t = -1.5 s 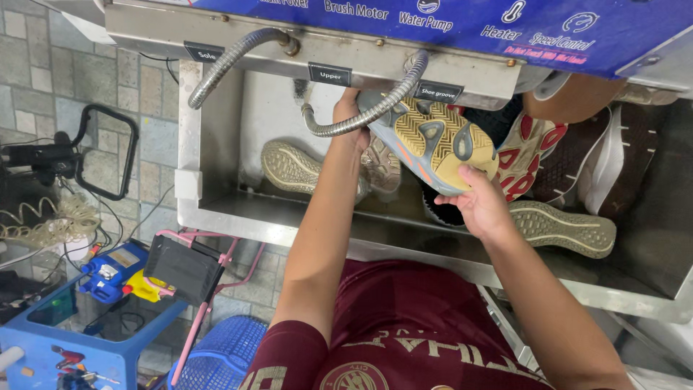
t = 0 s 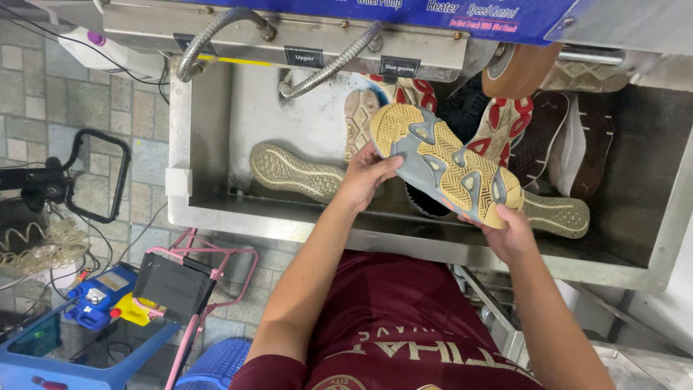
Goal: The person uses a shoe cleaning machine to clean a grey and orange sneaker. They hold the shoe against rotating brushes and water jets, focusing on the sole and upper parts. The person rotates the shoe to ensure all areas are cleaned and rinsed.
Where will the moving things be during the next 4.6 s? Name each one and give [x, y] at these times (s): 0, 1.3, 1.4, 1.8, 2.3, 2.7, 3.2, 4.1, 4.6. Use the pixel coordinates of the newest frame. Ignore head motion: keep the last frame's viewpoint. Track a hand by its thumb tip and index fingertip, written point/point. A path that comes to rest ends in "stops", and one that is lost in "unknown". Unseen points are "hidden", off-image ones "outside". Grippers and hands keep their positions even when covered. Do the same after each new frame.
grey and orange sneaker with tan sole: [446, 166] [448, 203] [437, 198] [406, 163] [395, 152] [396, 152] [390, 149] [384, 151] [377, 145]
left hand: [399, 161]/[397, 140] [384, 213]/[381, 196] [381, 212]/[378, 199] [366, 185]/[364, 179] [362, 153]/[361, 152] [364, 155]/[363, 155] [357, 152]/[356, 148] [353, 147]/[352, 143] [342, 144]/[343, 145]
right hand: [499, 206]/[485, 182] [536, 200]/[526, 166] [526, 176]/[505, 153] [476, 107]/[445, 102] [465, 95]/[447, 90] [480, 91]/[454, 81] [469, 98]/[452, 93] [463, 107]/[451, 106] [450, 92]/[437, 89]

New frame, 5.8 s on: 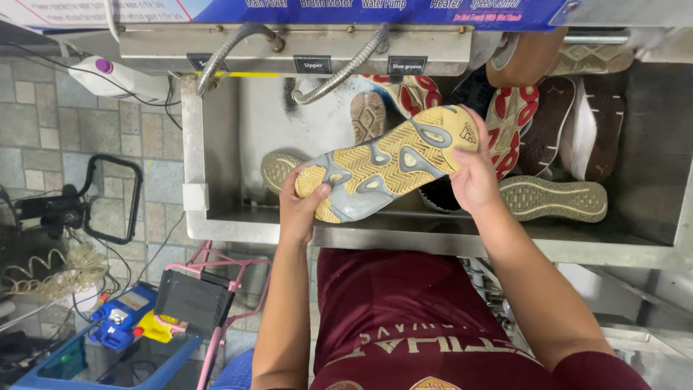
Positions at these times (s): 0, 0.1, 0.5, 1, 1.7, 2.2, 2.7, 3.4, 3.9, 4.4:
grey and orange sneaker with tan sole: [388, 166] [386, 164] [379, 170] [356, 183] [323, 178] [326, 137] [305, 107] [302, 135] [311, 171] [302, 174]
left hand: [327, 187]/[313, 165] [324, 185]/[308, 162] [308, 189]/[292, 155] [283, 188]/[278, 146] [238, 166]/[237, 131] [249, 109]/[262, 105] [230, 76]/[243, 72] [212, 106]/[231, 87] [245, 163]/[238, 135] [248, 170]/[226, 147]
right hand: [458, 155]/[461, 110] [457, 159]/[458, 115] [448, 169]/[455, 124] [420, 195]/[419, 156] [390, 196]/[381, 160] [381, 145]/[364, 145] [343, 104]/[332, 107] [361, 163]/[353, 141] [368, 189]/[382, 151] [364, 193]/[374, 147]

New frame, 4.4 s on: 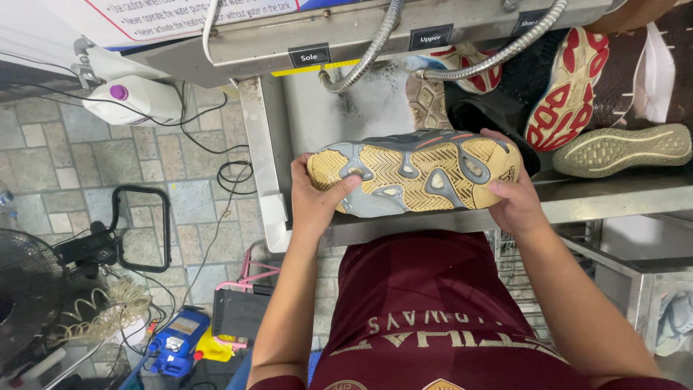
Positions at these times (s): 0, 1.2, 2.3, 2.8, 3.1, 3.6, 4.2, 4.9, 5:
grey and orange sneaker with tan sole: [414, 173] [442, 97] [363, 141] [439, 98] [466, 91] [465, 86] [470, 85] [437, 84] [435, 83]
left hand: [356, 178]/[320, 157] [349, 85]/[370, 66] [306, 119]/[322, 113] [354, 101]/[369, 84] [369, 88]/[382, 77] [364, 79]/[384, 70] [366, 77]/[383, 64] [347, 74]/[369, 60] [346, 73]/[369, 58]
right hand: [493, 185]/[484, 134] [518, 76]/[497, 67] [409, 134]/[397, 136] [507, 92]/[496, 73] [538, 73]/[526, 58] [536, 66]/[534, 46] [547, 68]/[545, 43] [518, 57]/[511, 42] [515, 55]/[509, 42]

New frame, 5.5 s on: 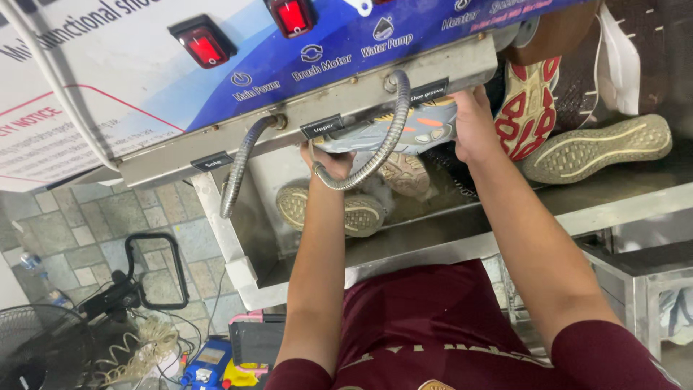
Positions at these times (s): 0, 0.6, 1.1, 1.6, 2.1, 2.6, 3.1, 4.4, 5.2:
grey and orange sneaker with tan sole: [390, 128] [391, 127] [387, 124] [385, 128] [391, 120] [437, 159] [442, 174] [454, 204] [428, 134]
left hand: [301, 128]/[324, 108] [305, 122]/[329, 104] [301, 121]/[325, 104] [300, 123]/[325, 105] [295, 116]/[329, 102] [356, 182]/[361, 164] [382, 224]/[379, 194] [379, 179]/[394, 159] [390, 147]/[390, 145]
right hand: [455, 81]/[455, 69] [452, 84]/[454, 71] [448, 77]/[447, 71] [443, 79]/[446, 69] [461, 74]/[442, 72] [514, 140]/[509, 108] [507, 151]/[507, 108] [508, 204]/[459, 166] [471, 100]/[451, 92]

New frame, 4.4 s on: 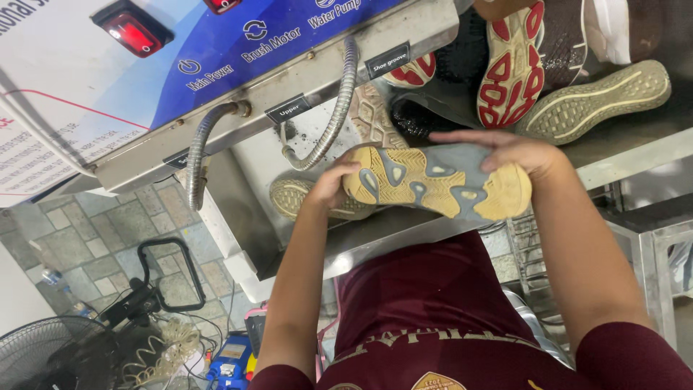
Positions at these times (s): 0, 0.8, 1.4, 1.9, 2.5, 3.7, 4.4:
grey and orange sneaker with tan sole: [436, 181] [402, 113] [411, 96] [389, 105] [411, 101] [415, 95] [407, 117]
left hand: [358, 165]/[373, 144] [364, 132]/[366, 130] [360, 103]/[368, 105] [352, 120]/[363, 115] [371, 126]/[368, 111] [366, 120]/[371, 111] [358, 176]/[353, 135]
right hand: [486, 172]/[436, 142] [440, 72]/[420, 67] [452, 44]/[432, 38] [431, 54]/[419, 44] [455, 57]/[436, 43] [450, 56]/[433, 46] [439, 114]/[423, 88]

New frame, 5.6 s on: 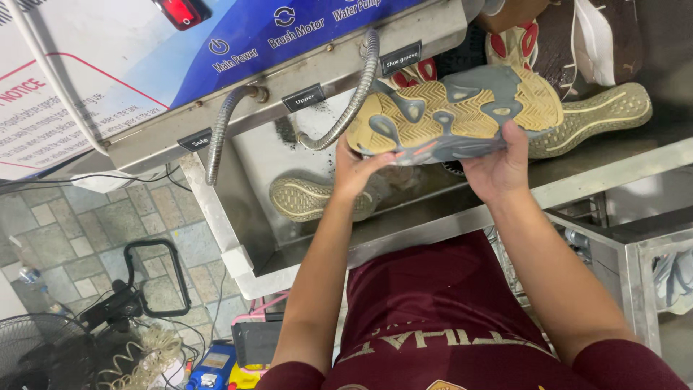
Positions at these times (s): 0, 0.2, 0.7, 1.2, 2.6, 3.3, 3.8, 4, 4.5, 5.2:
grey and orange sneaker with tan sole: [455, 117] [454, 108] [470, 86] [472, 78] [455, 149] [396, 170] [369, 158] [365, 154] [365, 151] [364, 148]
left hand: [392, 155]/[370, 117] [384, 123]/[377, 106] [384, 96]/[374, 96] [386, 95]/[388, 86] [368, 183]/[364, 131] [350, 211]/[354, 178] [342, 192]/[351, 175] [337, 179]/[355, 170] [337, 182]/[353, 165] [331, 161]/[352, 156]
right hand: [510, 123]/[481, 101] [495, 107]/[477, 95] [495, 68]/[488, 63] [500, 62]/[494, 54] [507, 180]/[492, 126] [425, 174]/[422, 120] [395, 108]/[385, 84] [387, 105]/[383, 75] [387, 109]/[382, 73] [390, 88]/[386, 66]

